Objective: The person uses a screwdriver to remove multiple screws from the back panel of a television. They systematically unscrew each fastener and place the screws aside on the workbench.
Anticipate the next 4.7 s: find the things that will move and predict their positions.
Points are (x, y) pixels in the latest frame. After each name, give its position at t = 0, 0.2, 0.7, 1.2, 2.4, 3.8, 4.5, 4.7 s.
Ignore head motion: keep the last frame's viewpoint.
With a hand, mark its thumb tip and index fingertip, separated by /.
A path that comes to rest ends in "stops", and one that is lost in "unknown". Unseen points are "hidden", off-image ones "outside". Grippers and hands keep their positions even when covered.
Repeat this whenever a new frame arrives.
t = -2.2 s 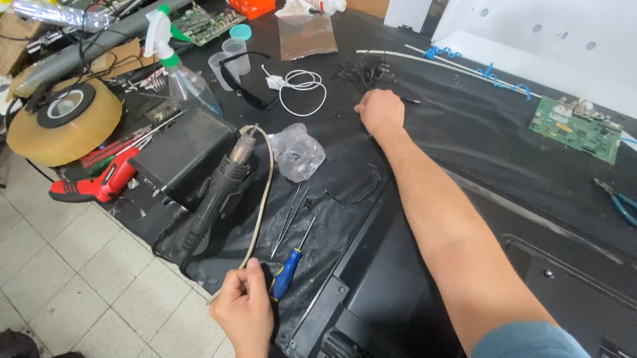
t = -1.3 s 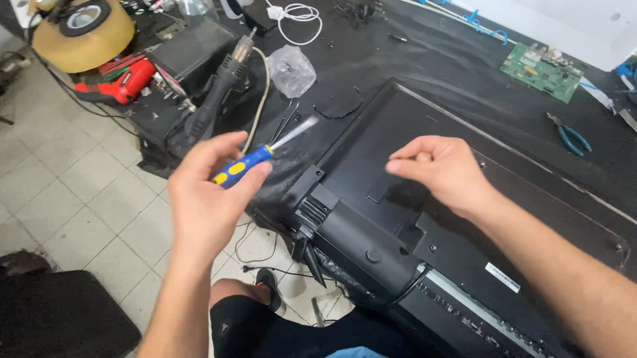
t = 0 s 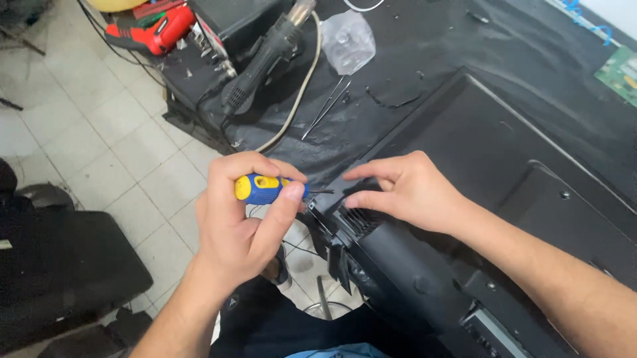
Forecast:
blue and yellow screwdriver: (282, 190) (268, 189) (289, 185) (312, 187) hidden hidden (379, 118) (393, 116)
left hand: (294, 186)/(273, 174) (290, 187)/(273, 172) (307, 185)/(293, 171) (315, 199)/(319, 174) (300, 220)/(310, 198) (328, 196)/(303, 190) (353, 92)/(359, 100) (369, 85)/(371, 96)
right hand: (347, 204)/(342, 183) (345, 198)/(340, 184) (345, 192)/(341, 185) (312, 204)/(346, 195) (312, 202)/(335, 191) (303, 190)/(303, 181) (428, 118)/(407, 127) (445, 108)/(451, 149)

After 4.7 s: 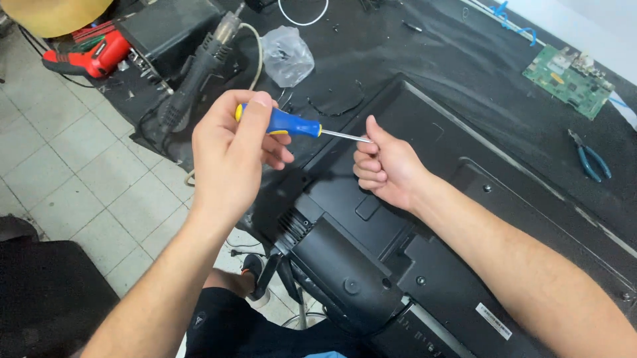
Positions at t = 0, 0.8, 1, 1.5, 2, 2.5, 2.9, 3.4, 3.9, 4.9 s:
blue and yellow screwdriver: (299, 125) (310, 127) (304, 126) (298, 123) (264, 135) (290, 141) hidden hidden hidden (319, 167)
left hand: (263, 98)/(274, 108) (287, 112)/(295, 106) (281, 116)/(290, 110) (272, 106)/(289, 110) (281, 124)/(275, 131) (309, 136)/(290, 134) (297, 160)/(300, 167) (300, 167)/(305, 179) (295, 152)/(293, 166) (310, 153)/(272, 162)
right hand: (369, 114)/(377, 152) (361, 122)/(330, 137) (359, 123)/(328, 137) (351, 134)/(315, 150) (372, 119)/(355, 170) (361, 130)/(343, 165) (313, 172)/(317, 183) (323, 173)/(339, 173) (319, 168)/(337, 175) (300, 180)/(292, 174)

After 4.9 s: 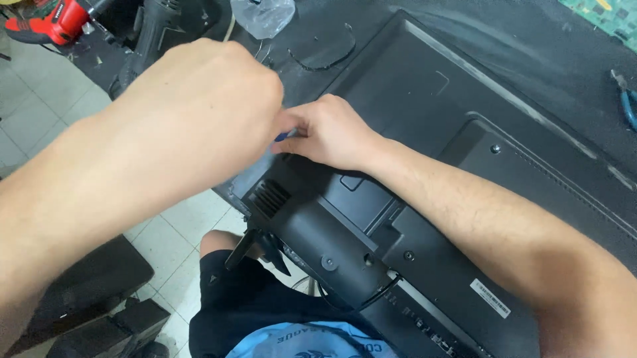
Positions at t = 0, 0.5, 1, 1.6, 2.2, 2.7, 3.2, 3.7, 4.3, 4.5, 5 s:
blue and yellow screwdriver: (283, 135) (281, 133) (280, 134) (277, 135) (274, 125) (252, 157) (321, 228) (307, 196) (299, 198) (312, 208) (337, 225)
handful of small black screws: hidden hidden hidden hidden hidden (449, 150) (428, 190) (415, 180) hidden hidden hidden
left hand: (271, 119)/(225, 133) (255, 108)/(235, 117) (305, 112)/(234, 114) (260, 111)/(244, 113) (264, 122)/(269, 106) (230, 129)/(217, 47) (285, 198)/(308, 136) (250, 143)/(279, 120) (241, 162)/(259, 118) (280, 179)/(286, 139) (346, 233)/(337, 171)
right hand: (274, 149)/(262, 143) (272, 148)/(261, 136) (272, 148)/(260, 138) (272, 150)/(260, 132) (272, 151)/(289, 143) (448, 130)/(441, 99) (428, 159)/(408, 142) (411, 156)/(388, 131) (372, 183)/(367, 182) (365, 190)/(362, 187) (371, 205)/(360, 200)

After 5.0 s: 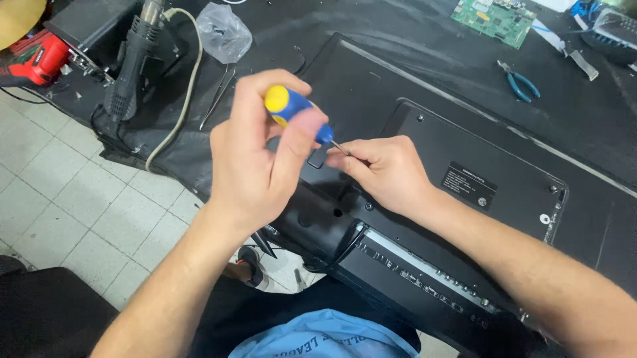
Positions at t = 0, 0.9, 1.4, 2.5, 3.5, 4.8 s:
blue and yellow screwdriver: (307, 119) (323, 217) (344, 195) (348, 201) (336, 193) (360, 195)
left hand: (312, 115)/(302, 89) (336, 229)/(331, 214) (337, 192)/(341, 210) (306, 226)/(335, 228) (288, 228)/(322, 218) (307, 211)/(324, 210)
right hand: (337, 158)/(328, 157) (392, 143)/(378, 164) (380, 157)/(378, 172) (341, 214)/(375, 204) (344, 213)/(340, 204) (333, 222)/(353, 205)

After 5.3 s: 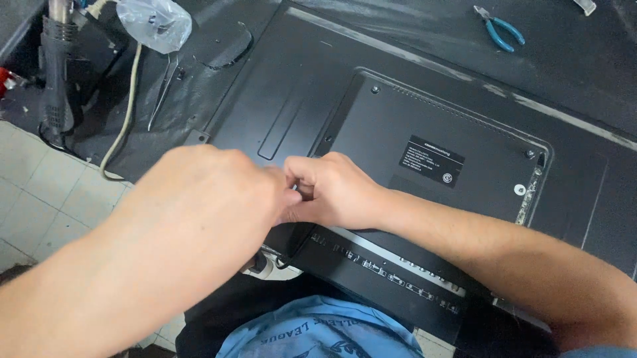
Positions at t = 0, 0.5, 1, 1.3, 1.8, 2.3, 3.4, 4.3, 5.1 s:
blue and yellow screwdriver: (295, 186) (291, 191) (288, 191) (286, 191) (257, 178) (292, 87) (283, 61) (261, 32) (334, 84)
handful of small black screws: hidden hidden hidden hidden (347, 119) (338, 127) hidden hidden hidden
left hand: (239, 212)/(259, 212) (296, 208)/(242, 220) (229, 221)/(263, 200) (227, 205)/(249, 192) (249, 188)/(246, 179) (298, 78)/(285, 70) (284, 52)/(281, 48) outside/(248, 10) (346, 91)/(318, 73)
right hand: (276, 216)/(292, 196) (283, 214)/(286, 200) (273, 216)/(270, 205) (272, 213)/(315, 195) (348, 91)/(337, 89) (339, 103)/(309, 87) (329, 90)/(313, 106) (384, 45)/(341, 68) (363, 106)/(343, 108)

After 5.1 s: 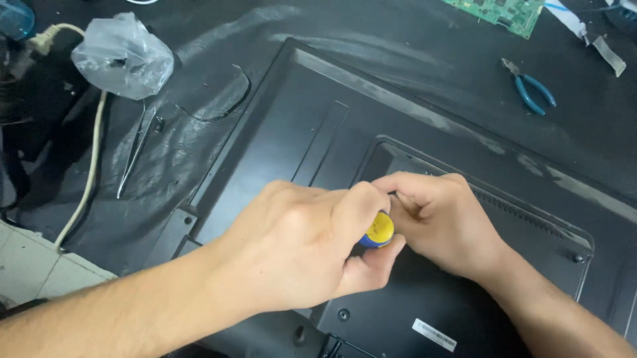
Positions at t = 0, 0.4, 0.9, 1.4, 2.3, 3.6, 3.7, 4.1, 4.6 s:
blue and yellow screwdriver: (376, 231) (381, 222) hidden hidden hidden hidden hidden hidden (377, 252)
left hand: (390, 236)/(357, 220) (387, 233)/(351, 222) (356, 249)/(341, 284) (333, 246)/(341, 266) (345, 238)/(353, 260) (338, 235)/(343, 249) (342, 257)/(347, 290) (334, 251)/(346, 264) (382, 227)/(318, 249)
right hand: (392, 211)/(369, 214) (382, 227)/(400, 239) (391, 233)/(403, 236) (356, 220)/(412, 227) (356, 221)/(392, 220) (355, 220)/(397, 217) (353, 222)/(396, 218) (344, 225)/(392, 227) (340, 236)/(336, 220)

